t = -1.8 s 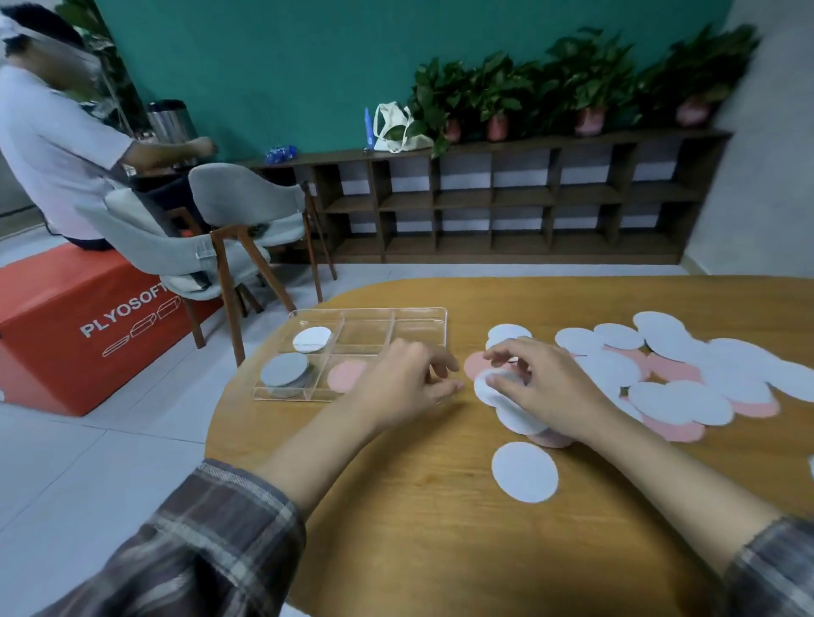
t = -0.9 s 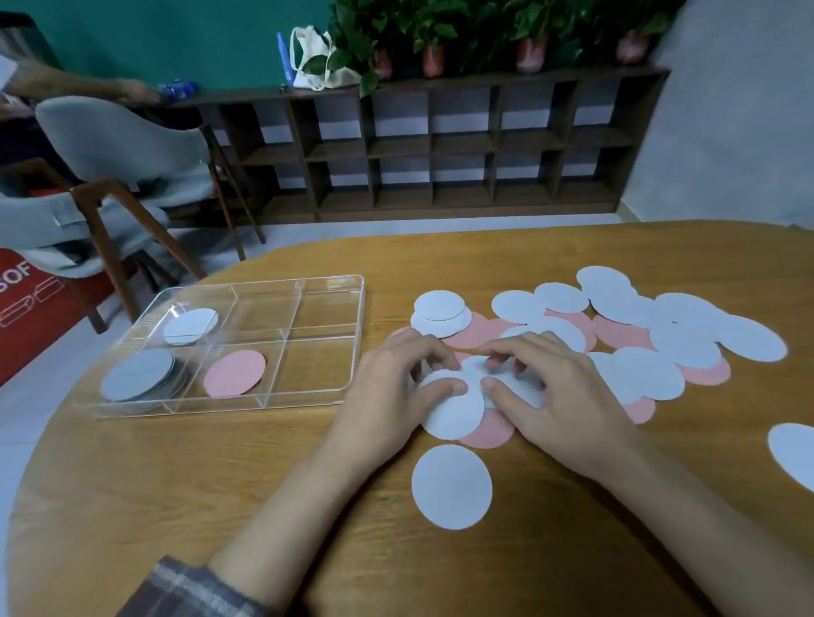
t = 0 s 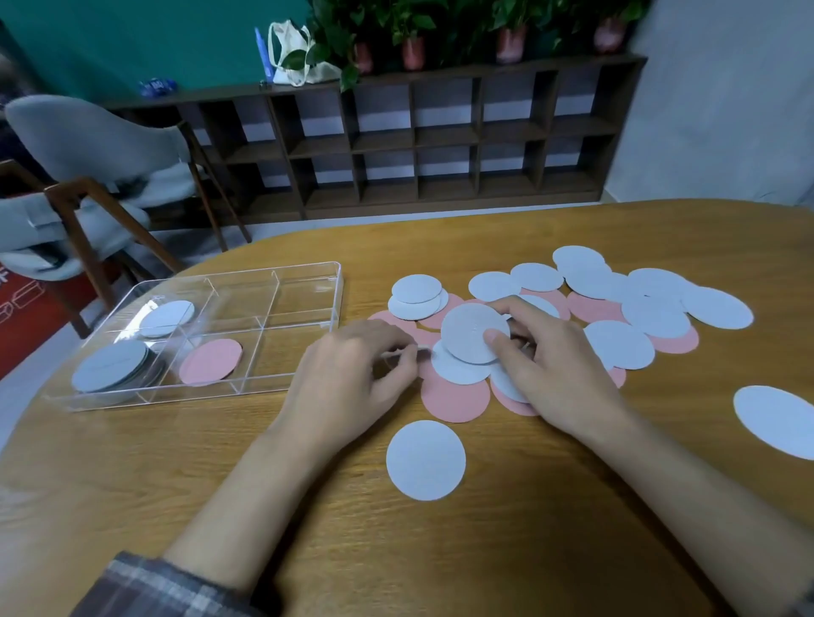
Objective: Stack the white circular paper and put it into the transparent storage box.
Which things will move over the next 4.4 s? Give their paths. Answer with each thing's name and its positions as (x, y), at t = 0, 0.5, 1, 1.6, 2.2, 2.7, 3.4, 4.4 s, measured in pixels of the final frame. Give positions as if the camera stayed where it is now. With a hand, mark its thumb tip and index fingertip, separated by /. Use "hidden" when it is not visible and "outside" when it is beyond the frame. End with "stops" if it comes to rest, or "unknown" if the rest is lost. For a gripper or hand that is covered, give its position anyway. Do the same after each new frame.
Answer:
stack of white paper circles: (473, 333) (452, 353) (465, 350) (467, 351) (462, 347) (485, 337) (516, 316) (506, 322)
white paper circle: (426, 459) (426, 459) (423, 455) (416, 431) (439, 383) hidden hidden hidden
white paper circle: (416, 288) (416, 288) (416, 288) (416, 288) (416, 288) (416, 288) (416, 288) (438, 298)
left hand: (410, 348)/(411, 352) (422, 347)/(423, 347) (447, 468)/(445, 415) (435, 440)/(435, 394) (430, 364)/(420, 360) (441, 334)/(434, 324) (438, 317)/(427, 314) (453, 316)/(439, 295)
right hand: (490, 332)/(478, 316) (468, 344)/(453, 337) (484, 339)/(473, 335) (483, 342)/(474, 339) (484, 336)/(455, 331) (504, 328)/(488, 322) (537, 307)/(522, 300) (524, 310)/(513, 297)

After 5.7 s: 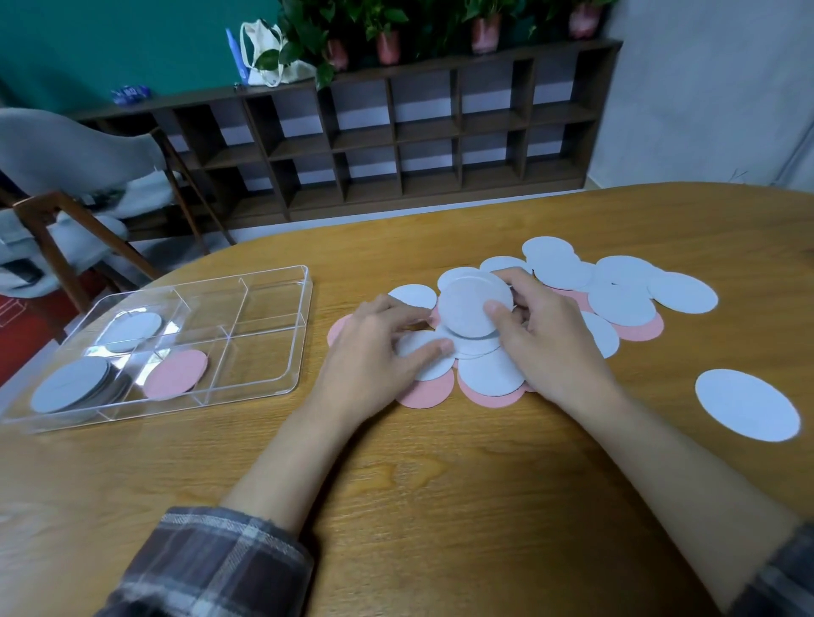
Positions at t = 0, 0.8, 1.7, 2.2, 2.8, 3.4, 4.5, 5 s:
stack of white paper circles: (474, 305) (468, 315) (499, 289) (466, 314) (499, 291) (484, 302) (492, 300) (480, 308)
white paper circle: (426, 355) (433, 332) hidden hidden hidden hidden hidden hidden
white paper circle: (491, 370) (491, 370) (491, 370) (491, 370) (491, 370) (491, 370) (488, 362) (464, 326)
left hand: (450, 345)/(437, 320) (433, 317)/(418, 311) (466, 344)/(459, 352) (434, 314)/(435, 296) (481, 367)/(472, 330) (430, 308)/(435, 312) (494, 383)/(482, 357) (441, 324)/(445, 316)
right hand: (492, 302)/(481, 287) (488, 304)/(457, 289) (518, 292)/(503, 271) (498, 300)/(463, 285) (519, 287)/(502, 255) (505, 296)/(475, 273) (507, 291)/(493, 278) (496, 301)/(480, 291)

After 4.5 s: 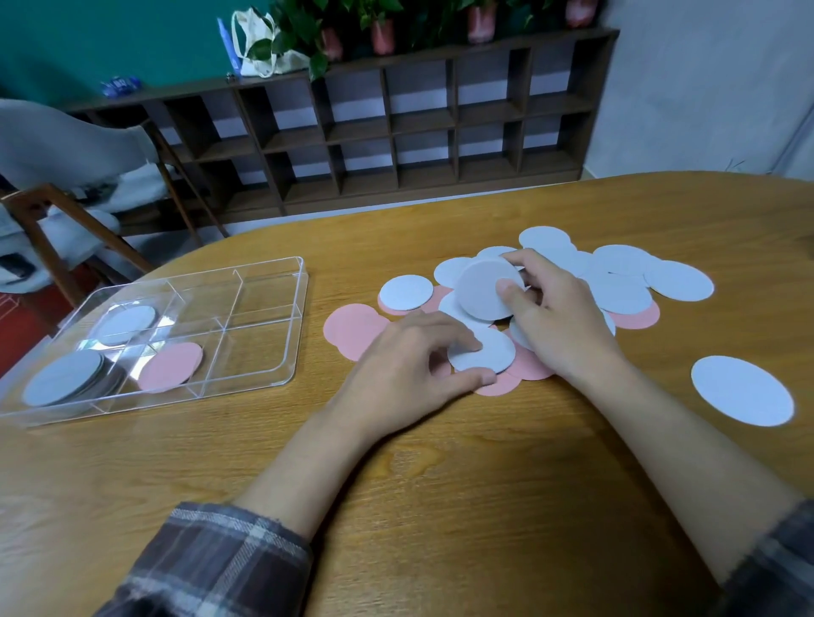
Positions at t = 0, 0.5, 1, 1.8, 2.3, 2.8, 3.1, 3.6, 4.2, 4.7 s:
stack of white paper circles: (488, 289) (477, 297) (454, 312) (486, 291) (458, 307) (558, 271) (573, 270) (549, 291) (521, 303) (568, 277)
white paper circle: (485, 351) (461, 315) hidden hidden hidden hidden hidden hidden hidden hidden
left hand: (492, 372)/(479, 347) (438, 314)/(441, 305) (432, 307)/(428, 305) (411, 298)/(411, 304) (430, 304)/(428, 284) (491, 322)/(471, 284) (495, 323)/(470, 325) (490, 289)/(490, 295) (511, 306)/(502, 279) (508, 328)/(506, 307)
right hand: (504, 279)/(490, 266) (493, 290)/(476, 280) (473, 298)/(450, 275) (505, 278)/(492, 260) (486, 287)/(457, 266) (572, 265)/(556, 227) (591, 266)/(574, 232) (569, 280)/(553, 235) (542, 296)/(520, 252) (582, 275)/(571, 250)

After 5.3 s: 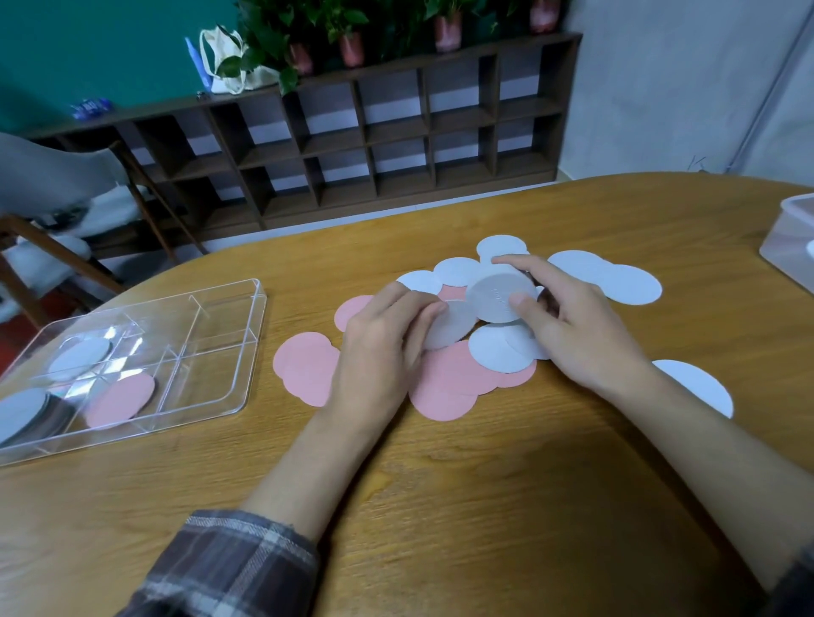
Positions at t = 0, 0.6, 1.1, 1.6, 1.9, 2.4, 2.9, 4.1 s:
stack of white paper circles: (501, 295) (481, 316) (518, 284) (509, 296) (507, 303) (478, 320) (525, 279) (482, 315)
white paper circle: (500, 347) (500, 347) (515, 365) (488, 340) (466, 321) hidden hidden hidden
white paper circle: (532, 340) (532, 340) (532, 340) (532, 340) (532, 340) (532, 340) (526, 350) (477, 325)
left hand: (423, 303)/(429, 308) (455, 313)/(442, 304) (514, 382)/(506, 349) (465, 322)/(473, 320) (435, 301)/(447, 308) (450, 312)/(449, 293) (521, 388)/(515, 340) (460, 319)/(455, 288)
right hand: (517, 293)/(492, 261) (495, 310)/(471, 273) (531, 280)/(512, 254) (520, 292)/(500, 266) (513, 297)/(492, 276) (487, 312)/(474, 268) (536, 274)/(523, 248) (510, 296)/(476, 274)

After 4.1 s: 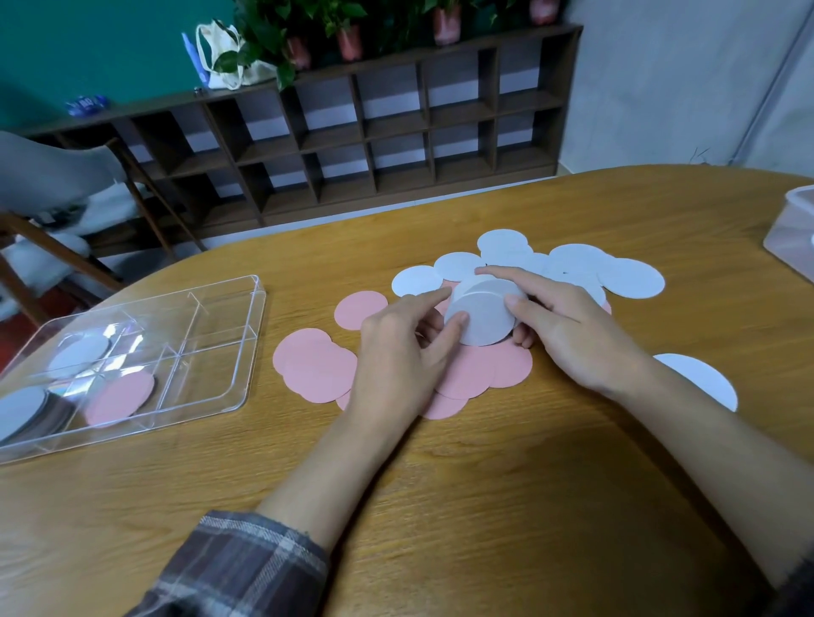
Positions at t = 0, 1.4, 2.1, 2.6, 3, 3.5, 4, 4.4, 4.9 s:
stack of white paper circles: (483, 309) (368, 315) (141, 314) (166, 326) (155, 334) (147, 332) stops
stack of white paper circles: (631, 277) (631, 277) (631, 277) (631, 277) (631, 277) (631, 277) (641, 273) (650, 270) (613, 275)
left hand: (461, 314)/(455, 282) (329, 332)/(319, 313) (71, 322)/(70, 324) (112, 326)/(108, 344) (107, 312)/(113, 296) (304, 288)/(304, 258) (508, 299)/(503, 274) (591, 314)/(575, 291) (589, 275)/(580, 266)
right hand: (512, 291)/(478, 268) (371, 313)/(357, 290) (109, 305)/(124, 287) (143, 314)/(168, 314) (139, 305)/(151, 285) (343, 281)/(341, 252) (573, 293)/(563, 262) (628, 288)/(610, 254) (612, 282)/(605, 290)

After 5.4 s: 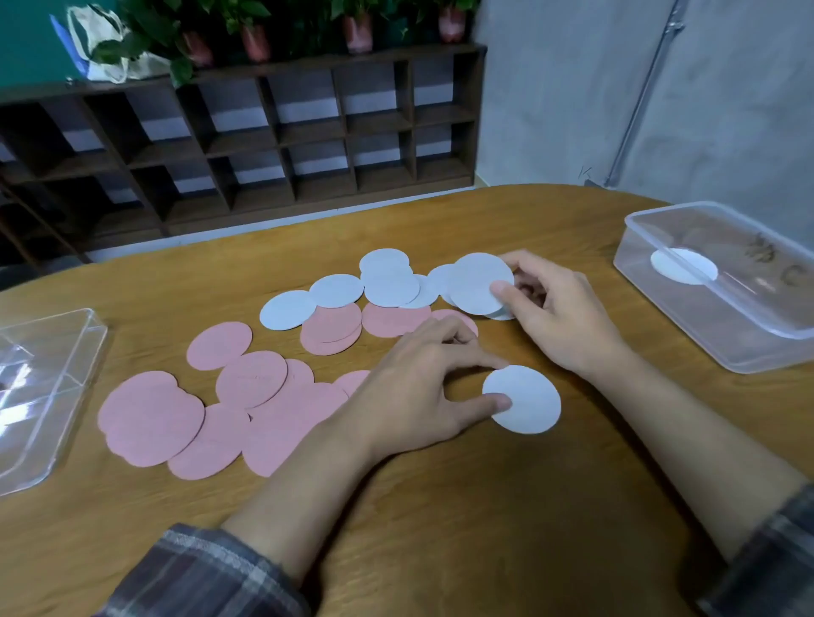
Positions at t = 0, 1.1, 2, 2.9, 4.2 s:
stack of white paper circles: (480, 284) (487, 284) (522, 262) (509, 274) (489, 291)
left hand: (510, 398)/(511, 360) (459, 290)/(445, 271) (502, 296)/(483, 315) (474, 301)/(452, 275) (468, 278)/(459, 282)
right hand: (498, 284)/(485, 275) (501, 279)/(489, 276) (535, 261)/(526, 260) (526, 264)/(510, 257) (502, 287)/(481, 271)

